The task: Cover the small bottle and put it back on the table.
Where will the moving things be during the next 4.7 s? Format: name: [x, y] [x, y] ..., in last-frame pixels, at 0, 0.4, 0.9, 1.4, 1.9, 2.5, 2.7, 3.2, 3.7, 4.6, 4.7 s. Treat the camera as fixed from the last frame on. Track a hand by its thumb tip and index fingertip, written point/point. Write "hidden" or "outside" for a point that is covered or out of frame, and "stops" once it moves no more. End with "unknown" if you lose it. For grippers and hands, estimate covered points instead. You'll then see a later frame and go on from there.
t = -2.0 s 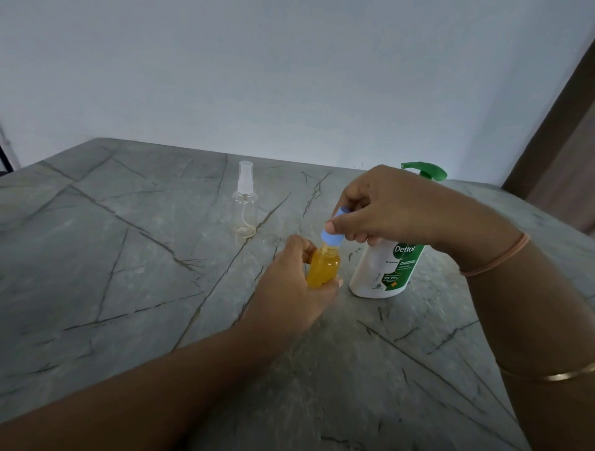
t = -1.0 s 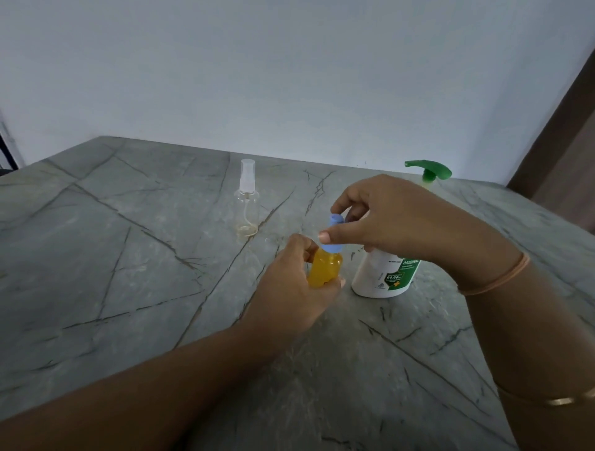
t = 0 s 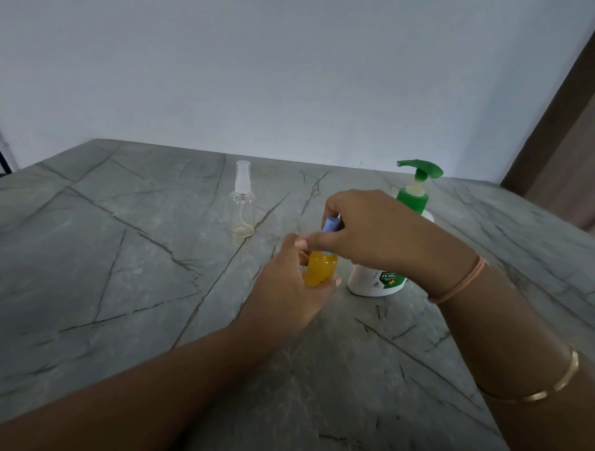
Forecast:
small bottle of yellow liquid: [320, 269] [320, 268] [320, 268] [320, 270] [319, 269] [318, 273] [322, 271] [321, 273] [321, 272] [295, 232] [288, 222]
blue spray cap: [330, 231] [330, 233] [329, 235] [329, 232] [328, 234] [329, 236] [330, 235] [328, 236] [327, 236] [308, 191] [299, 184]
left hand: [345, 270]/[315, 232] [345, 271]/[315, 229] [344, 269]/[313, 230] [345, 270]/[315, 236] [344, 269]/[313, 232] [337, 276]/[323, 242] [343, 273]/[323, 234] [341, 277]/[325, 239] [338, 281]/[326, 245] [257, 225]/[236, 208] [218, 202]/[198, 192]
right hand: [292, 239]/[314, 227] [293, 233]/[323, 232] [295, 236]/[314, 220] [305, 244]/[306, 215] [312, 249]/[313, 233] [309, 247]/[311, 209] [316, 245]/[311, 220] [315, 253]/[313, 222] [317, 250]/[312, 229] [291, 206]/[300, 201] [284, 197]/[293, 193]

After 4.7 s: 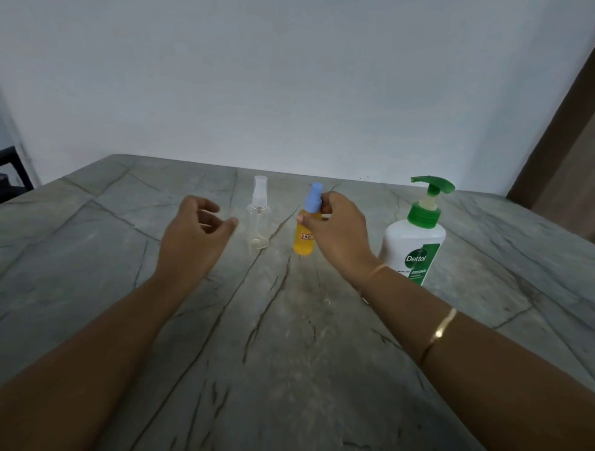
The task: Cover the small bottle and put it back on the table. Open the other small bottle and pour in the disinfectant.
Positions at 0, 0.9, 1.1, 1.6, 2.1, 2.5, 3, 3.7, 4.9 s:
small bottle of yellow liquid: [306, 234] [299, 220] [306, 218] stops
small clear bottle: [259, 227] [259, 227] [259, 227] [254, 217] [260, 232] [299, 269] [301, 275] stops
white spray cap with tube: [260, 192] [260, 192] [260, 192] [258, 191] [263, 198] [307, 227] stops
left hand: [239, 215]/[219, 205] [220, 218]/[205, 207] [219, 218]/[203, 207] [224, 221]/[211, 207] [245, 235]/[238, 211] [318, 280]/[309, 246] [319, 289]/[303, 261] [311, 289]/[309, 254] [314, 288]/[314, 250]
right hand: [300, 210]/[309, 206] [293, 209]/[316, 192] [261, 229]/[285, 203] [244, 212]/[268, 198] [245, 232]/[261, 217] [286, 261]/[295, 244] [295, 247]/[301, 241] [295, 246]/[325, 198] [296, 248]/[312, 212]

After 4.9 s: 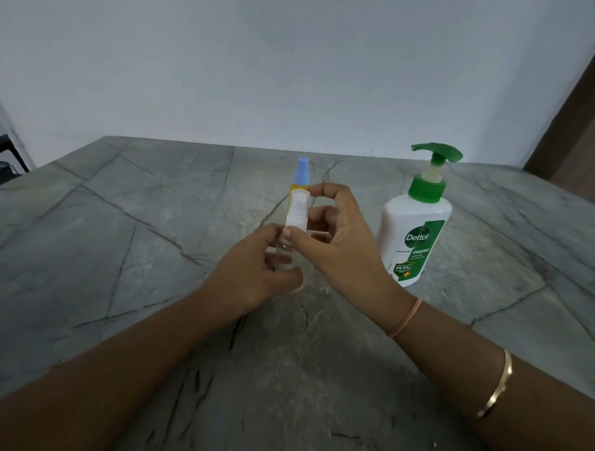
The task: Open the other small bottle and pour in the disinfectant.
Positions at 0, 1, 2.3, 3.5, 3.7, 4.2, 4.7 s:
small clear bottle: [290, 260] [279, 240] [310, 254] [370, 172] [369, 173] [368, 170] [373, 163]
white spray cap with tube: [297, 211] [375, 163] [402, 304] stops
left hand: [306, 271]/[305, 231] [295, 250]/[280, 216] [326, 273]/[322, 217] [385, 193]/[386, 144] [385, 195]/[385, 146] [390, 191]/[380, 150] [399, 182]/[384, 139]
right hand: [284, 229]/[303, 190] [352, 176]/[376, 117] [393, 269]/[406, 274] [389, 128]/[377, 162] [387, 130]/[373, 160] [378, 148]/[380, 177] [386, 129]/[375, 158]

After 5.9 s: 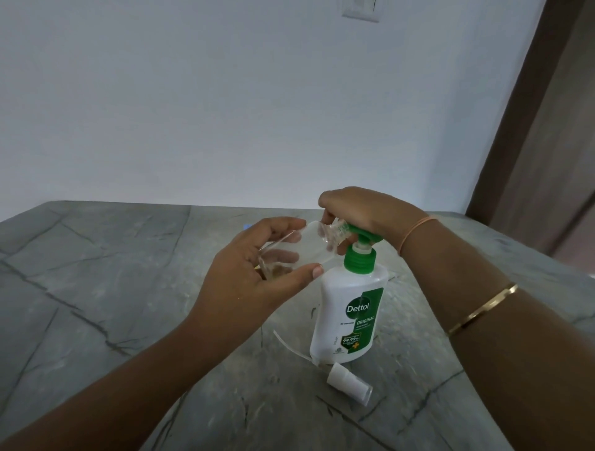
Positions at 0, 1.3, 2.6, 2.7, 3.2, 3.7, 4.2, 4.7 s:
right hand: [325, 208]/[320, 227] [326, 174]/[316, 205] [306, 208]/[321, 229] [307, 210]/[323, 229] [309, 195]/[320, 219] [312, 207]/[324, 228] [310, 199]/[327, 222] [318, 213]/[329, 231]

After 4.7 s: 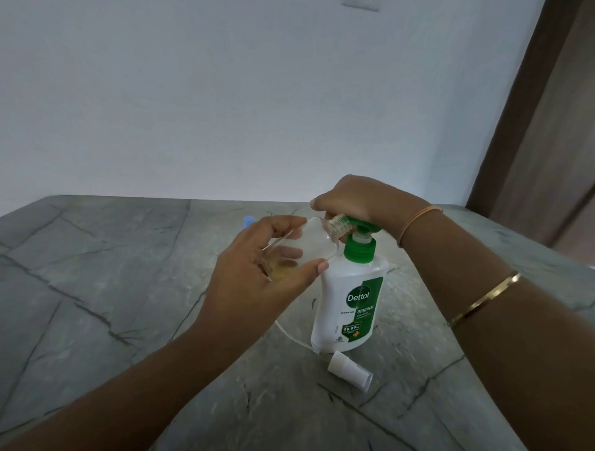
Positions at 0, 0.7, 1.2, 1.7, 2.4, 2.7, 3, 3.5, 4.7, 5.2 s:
right hand: [318, 203]/[330, 221] [326, 205]/[334, 217] [325, 194]/[332, 206] [327, 204]/[334, 215] [321, 207]/[328, 219] [322, 190]/[326, 206] [324, 187]/[326, 203] [325, 200]/[327, 214] [324, 199]/[325, 215] [319, 200]/[322, 215]

